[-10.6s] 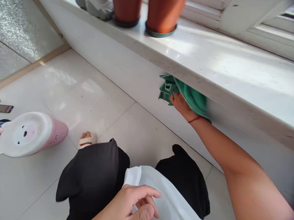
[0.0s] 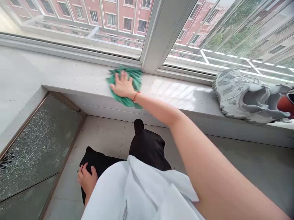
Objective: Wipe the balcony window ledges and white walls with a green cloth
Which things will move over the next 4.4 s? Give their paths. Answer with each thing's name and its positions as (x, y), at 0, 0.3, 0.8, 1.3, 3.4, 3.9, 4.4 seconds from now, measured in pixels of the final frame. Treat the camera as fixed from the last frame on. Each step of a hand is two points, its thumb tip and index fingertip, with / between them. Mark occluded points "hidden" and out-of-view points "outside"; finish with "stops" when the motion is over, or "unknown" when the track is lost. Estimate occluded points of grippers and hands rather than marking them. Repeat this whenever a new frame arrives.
green cleaning cloth: (126, 86) (102, 84) (181, 98) (121, 86) outside outside (24, 77)
left hand: (90, 165)/(86, 163) (110, 163)/(102, 160) outside unknown
right hand: (114, 84)/(119, 73) (95, 88)/(91, 79) (168, 90)/(178, 89) (117, 92)/(112, 91) outside outside (22, 86)/(31, 87)

